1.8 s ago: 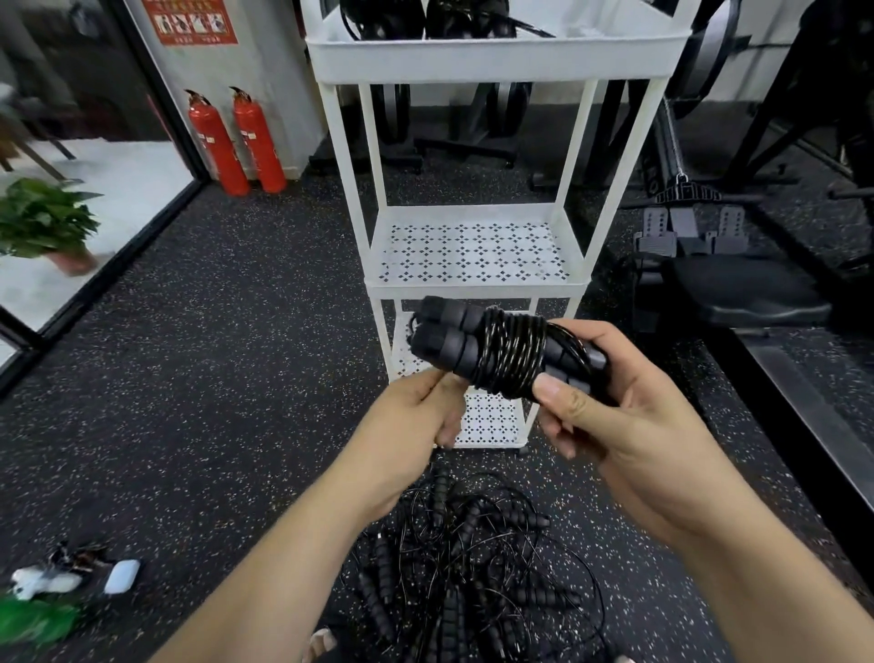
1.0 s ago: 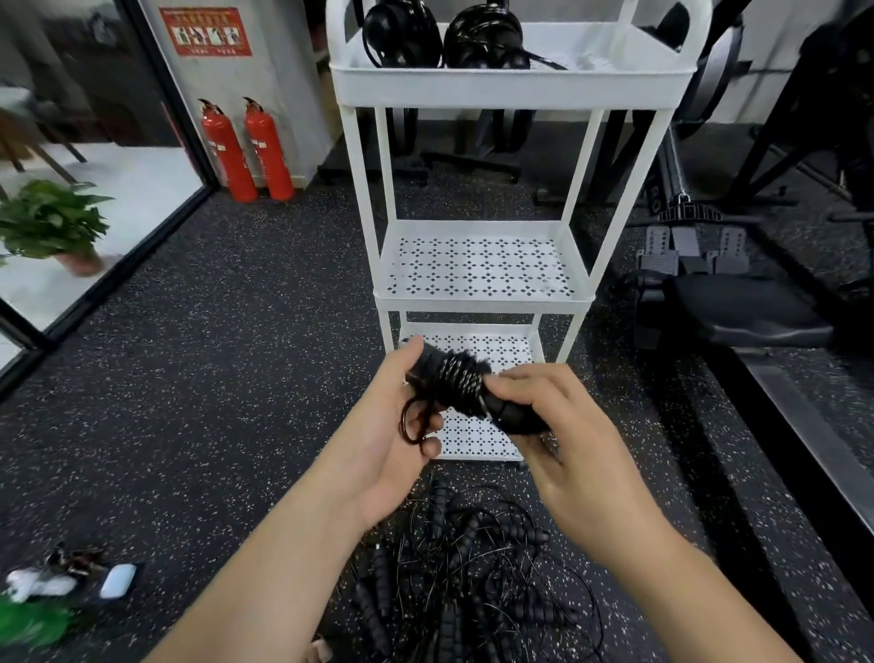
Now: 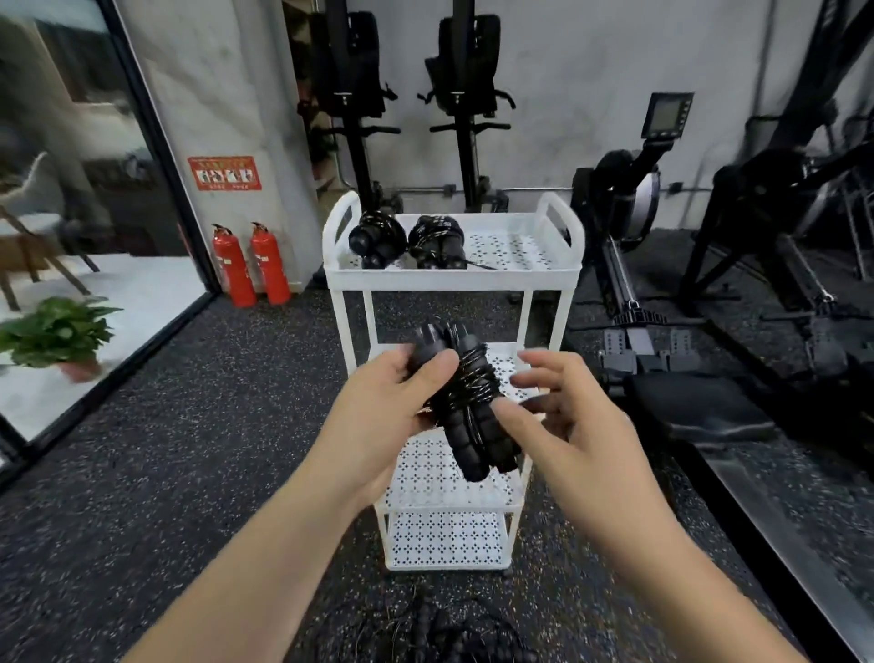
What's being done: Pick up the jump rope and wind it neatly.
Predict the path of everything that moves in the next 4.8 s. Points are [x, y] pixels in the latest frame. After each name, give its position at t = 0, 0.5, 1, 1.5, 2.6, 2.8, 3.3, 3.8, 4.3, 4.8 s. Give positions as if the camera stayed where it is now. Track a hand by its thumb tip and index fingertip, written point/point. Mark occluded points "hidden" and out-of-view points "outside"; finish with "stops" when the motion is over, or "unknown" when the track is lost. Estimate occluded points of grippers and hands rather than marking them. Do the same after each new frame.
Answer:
black jump rope with foam handles: [466, 394] [499, 189] [497, 219] [479, 231] [477, 220] [481, 189] [514, 327] [531, 377] [540, 390] [554, 379]
left hand: [446, 358]/[450, 352] [508, 136]/[490, 165] [499, 187]/[482, 196] [459, 211]/[485, 205] [481, 181]/[482, 184] [487, 150]/[486, 157] [504, 275]/[506, 265] [476, 343]/[500, 351] [464, 352]/[460, 352] [467, 328]/[471, 277]
right hand: [501, 405]/[515, 361] [508, 196]/[530, 172] [499, 225]/[510, 219] [484, 234]/[508, 249] [473, 225]/[505, 205] [480, 195]/[489, 187] [537, 377]/[531, 314] [554, 417]/[533, 376] [551, 419]/[569, 383] [556, 412]/[583, 370]

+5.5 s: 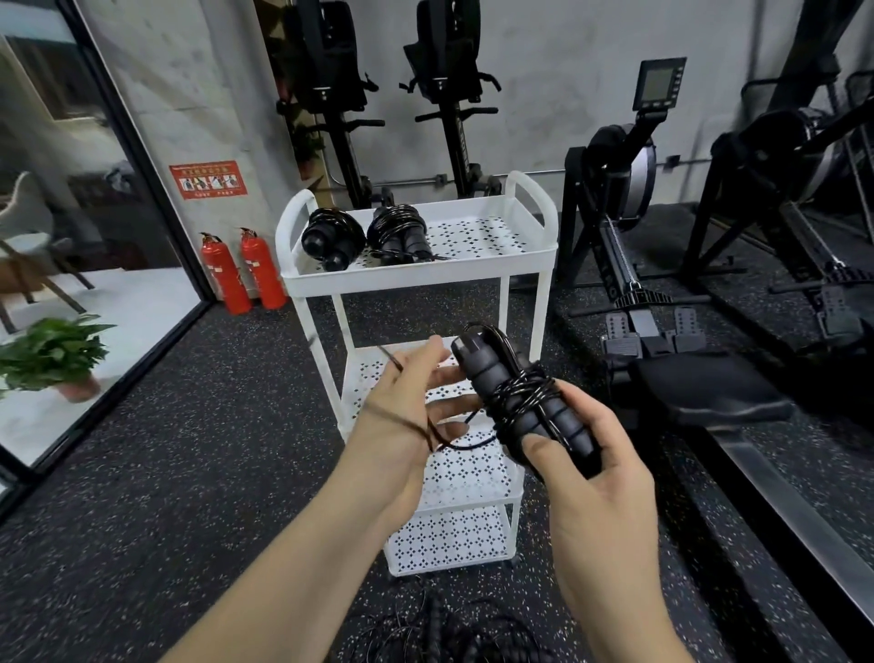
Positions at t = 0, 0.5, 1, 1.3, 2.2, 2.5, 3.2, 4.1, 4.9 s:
black jump rope with foam handles: [523, 402] [547, 391] [524, 441] [455, 531] [502, 424] [484, 427] [429, 466] [443, 484] [520, 442]
left hand: [435, 342]/[454, 355] [482, 469]/[478, 432] [427, 414]/[403, 437] [429, 332]/[409, 347] [470, 500]/[465, 404] [404, 396]/[416, 417] [364, 432]/[368, 434] [412, 453]/[444, 459] [418, 472]/[428, 512]
right hand: [528, 437]/[552, 390] [558, 426]/[581, 381] [537, 468]/[540, 416] [488, 552]/[460, 501] [525, 455]/[526, 404] [496, 459]/[508, 409] [454, 516]/[448, 447] [437, 531]/[451, 431] [506, 455]/[537, 433]

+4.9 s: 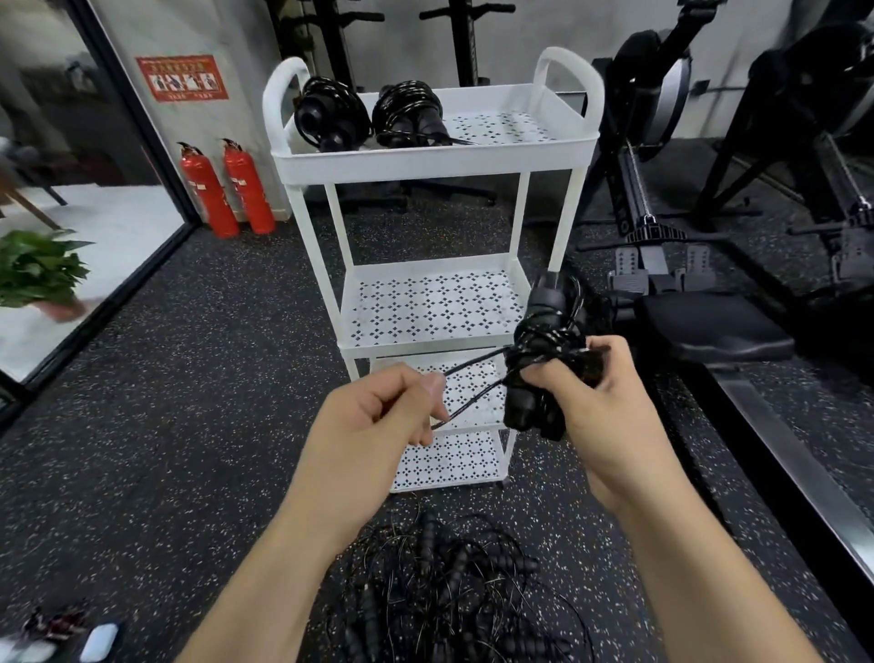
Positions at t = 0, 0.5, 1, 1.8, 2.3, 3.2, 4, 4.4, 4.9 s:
black jump rope with foam handles: [546, 350] [551, 352] [534, 342] [428, 413] [411, 429] [493, 78] [509, 114] stops
left hand: [434, 374]/[443, 417] [508, 435]/[537, 417] [491, 406]/[493, 391] [374, 339]/[390, 341] [369, 351]/[395, 383] [395, 377]/[407, 393] [388, 368]/[407, 379] [406, 393]/[426, 398] [473, 516]/[474, 512]
right hand: [527, 366]/[559, 346] [538, 342]/[568, 363] [503, 353]/[554, 356] [422, 442]/[455, 411] [424, 450]/[427, 414] [483, 53]/[520, 36] [518, 15]/[512, 36] [440, 346]/[438, 348] [530, 505]/[528, 513]

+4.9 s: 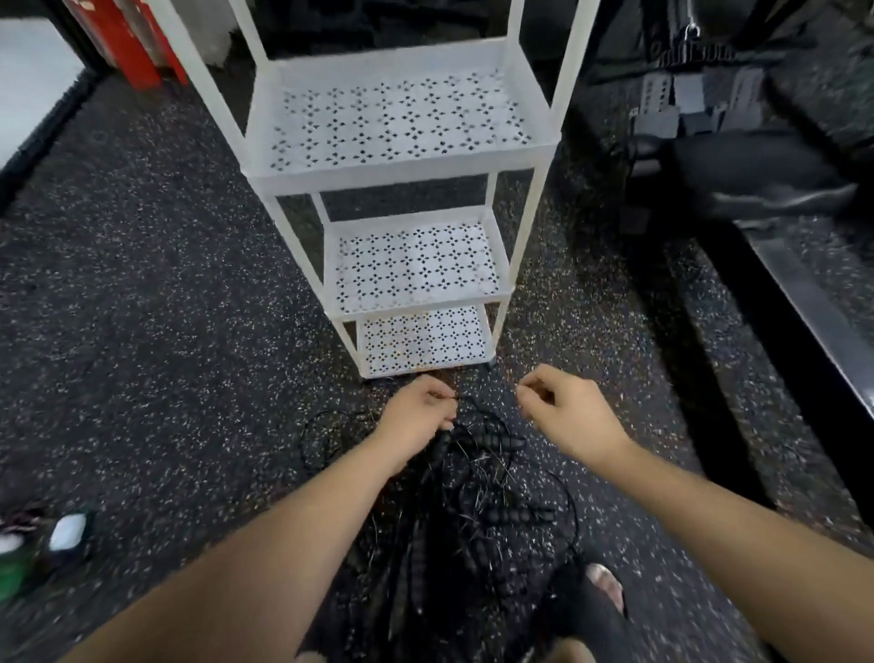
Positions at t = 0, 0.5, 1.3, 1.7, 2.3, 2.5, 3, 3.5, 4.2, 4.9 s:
black jump rope with foam handles: hidden hidden [512, 478] [500, 429] [469, 364] [438, 285] [529, 272] [457, 252] [684, 236] [562, 296]
left hand: [455, 401]/[456, 397] [479, 494]/[487, 492] [498, 509]/[494, 486] [504, 467]/[495, 448] [476, 406]/[474, 393] [475, 326]/[464, 328] [500, 355]/[493, 356] [369, 232]/[405, 269] [467, 353]/[481, 366] [453, 329]/[463, 369]
right hand: [523, 386]/[520, 396] [546, 510]/[530, 485] [508, 493]/[519, 481] [515, 415]/[518, 407] [551, 342]/[550, 349] [487, 263]/[475, 310] [530, 186]/[564, 235] [474, 299]/[492, 232] [578, 203]/[609, 206] [469, 283]/[489, 299]

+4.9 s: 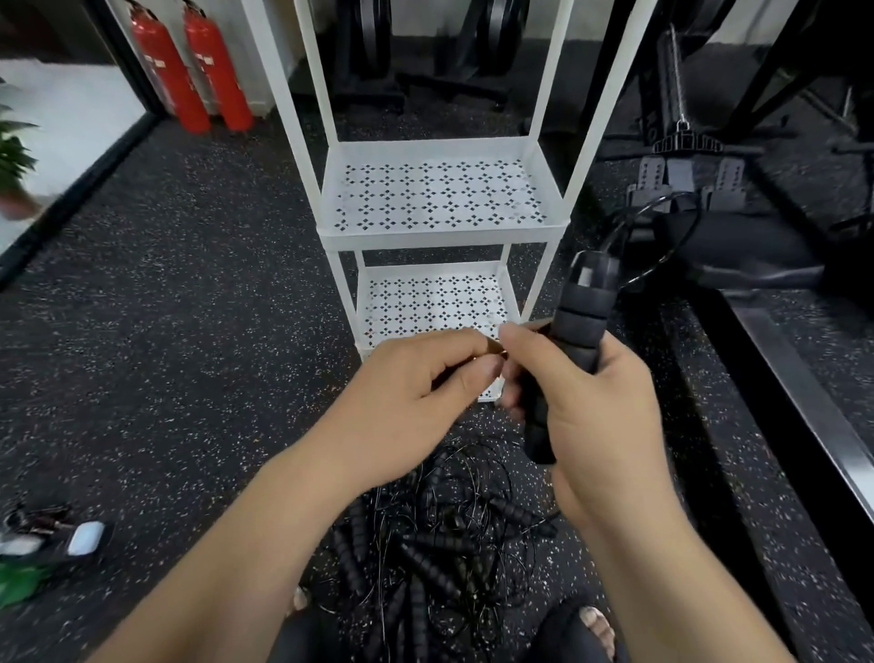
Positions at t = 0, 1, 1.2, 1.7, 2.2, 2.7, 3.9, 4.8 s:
black jump rope with foam handles: [571, 349] [726, 318] [727, 300] [629, 281] [639, 291] [693, 319] [614, 333] [630, 326]
left hand: [491, 366]/[497, 396] [545, 366]/[556, 382] [521, 329]/[545, 338] [534, 292]/[554, 307] [542, 316]/[558, 315] [541, 316]/[566, 319] [525, 350]/[543, 360] [537, 333]/[558, 341]
right hand: [505, 335]/[520, 348] [660, 270]/[663, 268] [673, 238]/[665, 233] [573, 237]/[589, 269] [588, 262]/[600, 273] [663, 252]/[637, 256] [550, 306]/[561, 309] [562, 299]/[576, 303]

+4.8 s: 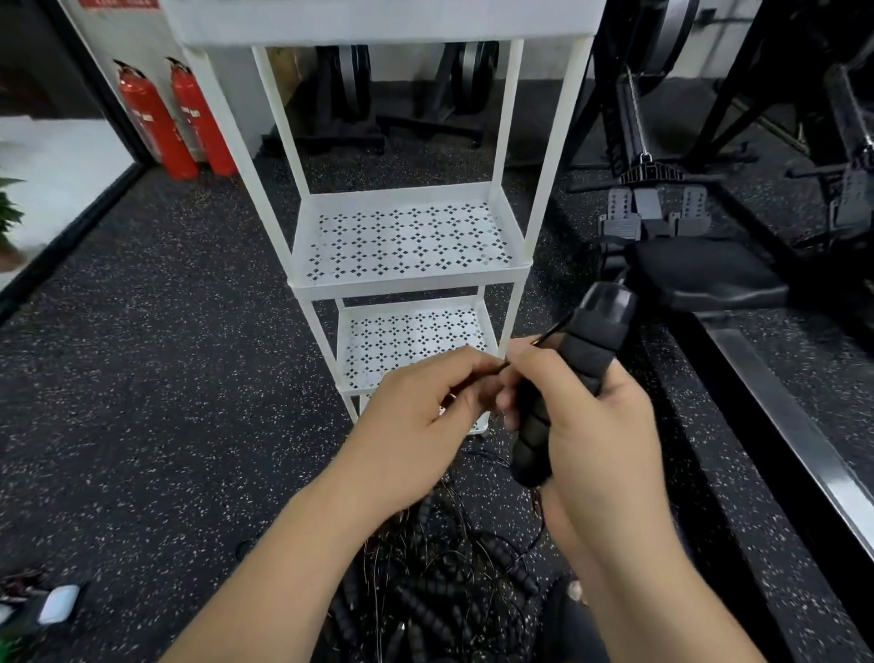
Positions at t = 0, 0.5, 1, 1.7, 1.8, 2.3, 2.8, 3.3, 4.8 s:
black jump rope with foam handles: [575, 376] [638, 366] [601, 363] [567, 375] [572, 375] [713, 349] [573, 377] [737, 354] [694, 364]
left hand: [492, 384]/[512, 391] [500, 390]/[499, 413] [513, 402]/[519, 419] [498, 373]/[499, 401] [510, 382]/[517, 396] [516, 405]/[524, 435] [504, 384]/[515, 411] [509, 418]/[502, 447] [500, 414]/[494, 448]
right hand: [509, 353]/[521, 357] [571, 333]/[578, 322] [528, 342]/[554, 341] [502, 356]/[515, 361] [510, 352]/[524, 360] [657, 295]/[664, 299] [508, 356]/[521, 360] [686, 293]/[699, 303] [650, 293]/[641, 303]

